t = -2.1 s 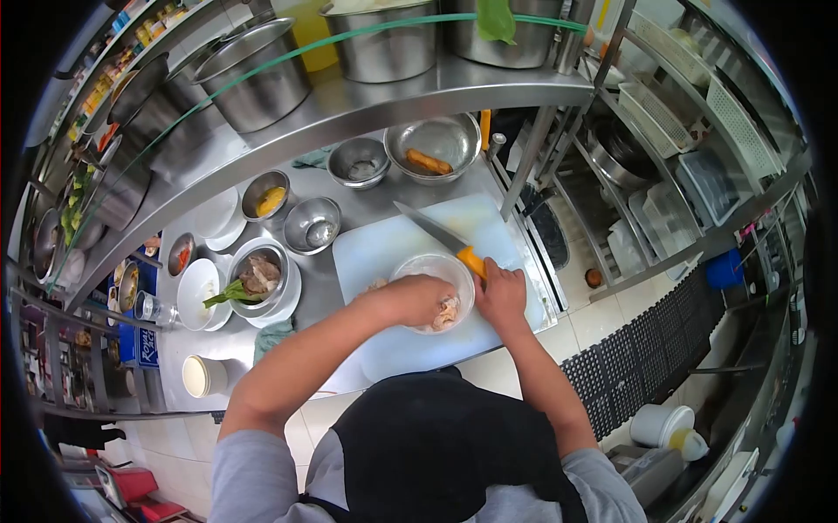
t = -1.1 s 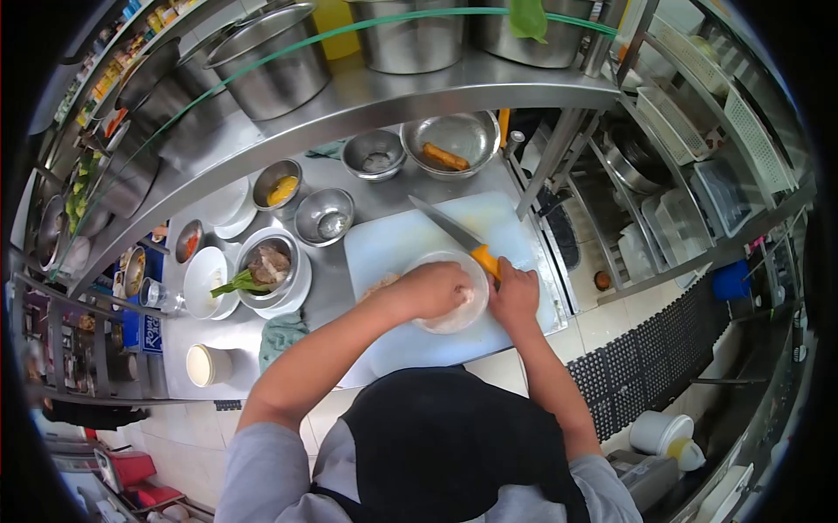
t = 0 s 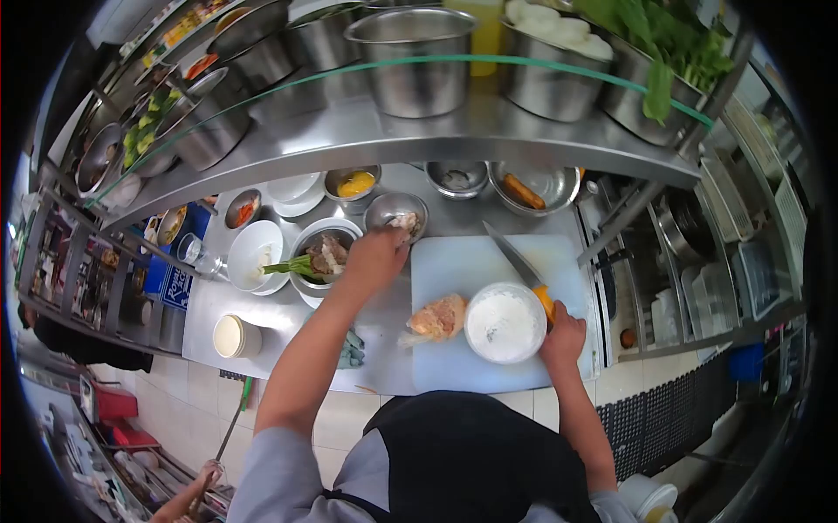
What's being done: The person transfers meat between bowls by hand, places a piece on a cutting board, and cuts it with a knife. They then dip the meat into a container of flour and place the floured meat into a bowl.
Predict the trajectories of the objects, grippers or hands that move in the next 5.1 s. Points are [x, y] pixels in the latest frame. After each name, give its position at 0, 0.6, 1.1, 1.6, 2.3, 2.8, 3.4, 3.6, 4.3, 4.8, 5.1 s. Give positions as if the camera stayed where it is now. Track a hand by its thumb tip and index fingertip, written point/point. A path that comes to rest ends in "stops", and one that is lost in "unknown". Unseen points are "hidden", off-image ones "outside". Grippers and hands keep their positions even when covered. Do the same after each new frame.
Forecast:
small steel bowl: [397, 218] [399, 219] hidden hidden [459, 171] stops
raw meat piece: [406, 222] [407, 229] hidden hidden hidden [454, 174] stops
clear plastic bag: [432, 322] [432, 322] [432, 322] [432, 322] [432, 322] [456, 314] [440, 314] [453, 311] [457, 307] [448, 312] [460, 313]
left hand: [407, 252]/[407, 240] [395, 214]/[393, 211] [370, 158]/[365, 151] [410, 159]/[409, 152] [489, 292]/[496, 282] [439, 338]/[445, 328] [452, 341]/[456, 327] [449, 329]/[448, 319] [450, 317]/[444, 310] [439, 311]/[437, 298] [434, 294]/[427, 292]

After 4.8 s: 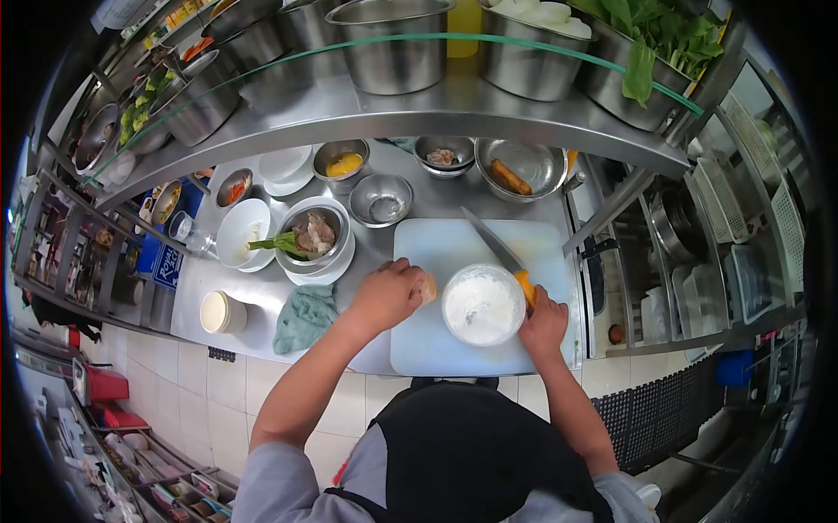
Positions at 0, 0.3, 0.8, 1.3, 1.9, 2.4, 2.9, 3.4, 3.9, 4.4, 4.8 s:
raw meat piece: [426, 286] [414, 283] [415, 284] [494, 300] [490, 313] [488, 320] [495, 321] [499, 317] [489, 321] [494, 324] [489, 331]
clear plastic bag: [426, 290] [443, 291] stops
left hand: [416, 289]/[415, 276] [411, 271]/[405, 269] [420, 262]/[411, 262] [482, 283]/[489, 276] [480, 321]/[487, 307] [494, 315]/[496, 295] [488, 316]/[495, 293] [496, 316]/[493, 317] [478, 319]/[489, 309] [492, 319]/[503, 304] [492, 319]/[494, 318]

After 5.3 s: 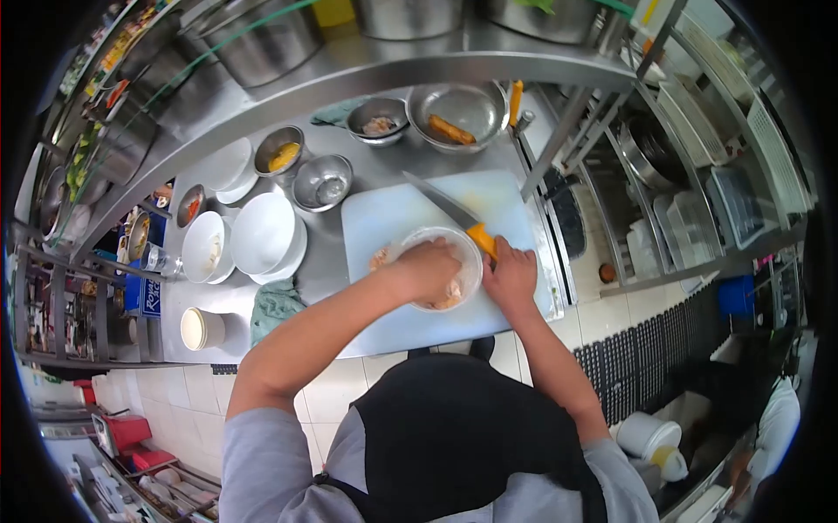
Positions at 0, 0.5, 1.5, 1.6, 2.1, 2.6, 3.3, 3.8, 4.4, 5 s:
raw meat piece: [449, 293] [457, 290] [372, 129] [366, 117] stops
raw meat piece: [380, 260] [380, 260] [380, 260] [380, 260] [380, 260] hidden hidden hidden [396, 233] [643, 179]
clear plastic bag: [380, 260] [380, 260] [380, 260] [380, 260] [362, 269] [361, 266] [377, 258] [378, 256] [374, 234] [692, 186]
left hand: [438, 288]/[449, 277] [449, 292]/[460, 277] [361, 149]/[354, 138] [364, 195]/[362, 186] [365, 273]/[362, 264] [372, 277]/[373, 265] [380, 279]/[376, 269] [380, 260]/[373, 249] [400, 259]/[402, 224] [637, 186]/[633, 171]
right hand: [493, 258]/[500, 245] [492, 259]/[500, 243] [492, 258]/[499, 243] [492, 259]/[498, 241] [488, 259]/[495, 239] [488, 259]/[496, 239] [490, 259]/[498, 242] [489, 260]/[498, 242] [451, 245]/[456, 216] [659, 201]/[662, 212]

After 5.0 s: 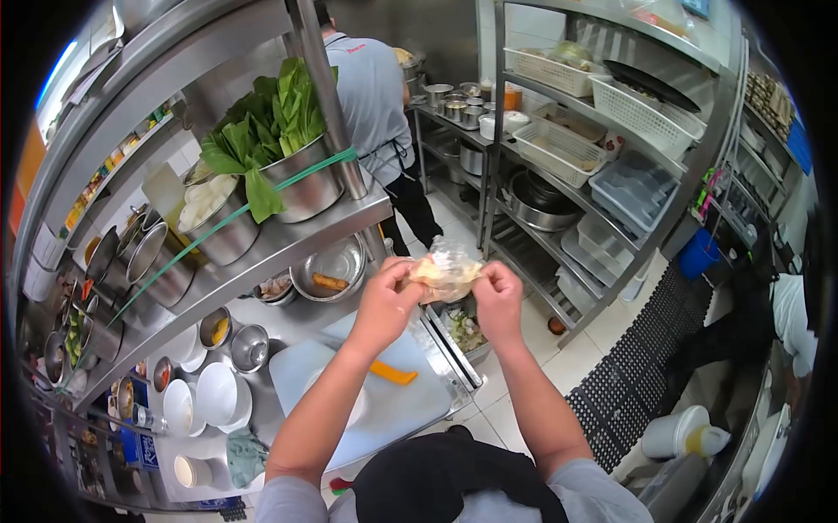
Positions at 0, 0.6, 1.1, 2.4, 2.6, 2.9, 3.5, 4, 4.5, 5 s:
raw meat piece: [439, 275] [321, 347] [348, 399] [356, 398] [350, 399] [343, 397] [357, 402] [360, 403] [354, 406] [361, 409]
left hand: [424, 289]/[425, 275] [331, 349]/[334, 340] [336, 403]/[336, 386] [351, 405]/[355, 406] [345, 399]/[349, 389] [335, 400]/[335, 388] [358, 409]/[354, 396] [356, 409]/[359, 402] [351, 404]/[353, 397] [356, 410]/[354, 398]
right hand: [476, 278]/[480, 287] [463, 273]/[462, 263] [418, 385]/[415, 377] [401, 388]/[395, 370] stops

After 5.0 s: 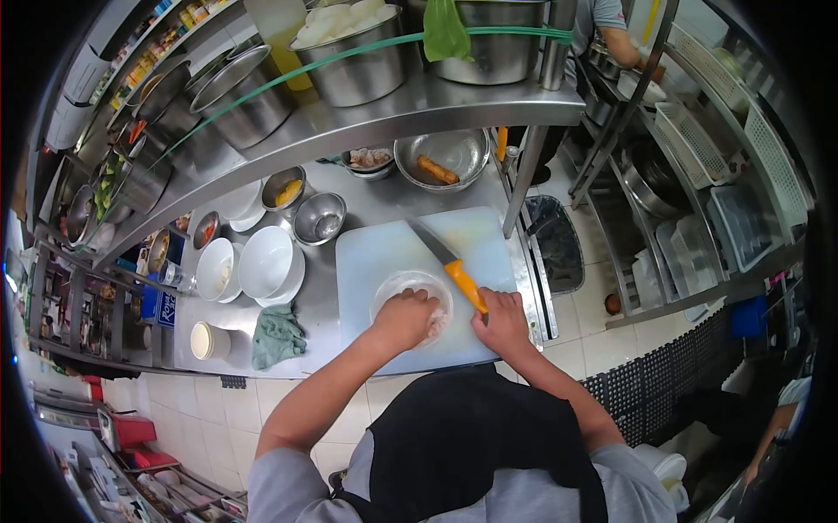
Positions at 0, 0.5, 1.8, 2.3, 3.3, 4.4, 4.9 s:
small steel bowl: [371, 160] [371, 160] [371, 160] [357, 165] [320, 157] [290, 173] [290, 173]
raw meat piece: [435, 322] [378, 188] [349, 166] [354, 165] [324, 157] [298, 169] [298, 169]
left hand: [429, 321]/[431, 307] [370, 180]/[367, 184] [266, 319]/[279, 316] [254, 326]/[273, 311] [252, 325]/[278, 307] [167, 406]/[170, 398] [194, 475]/[202, 473]
right hand: [483, 312]/[485, 291] [483, 312]/[485, 290] [460, 282]/[464, 263] [372, 166]/[373, 157] [336, 165]/[345, 157] [203, 411]/[203, 401] [139, 387]/[140, 384]

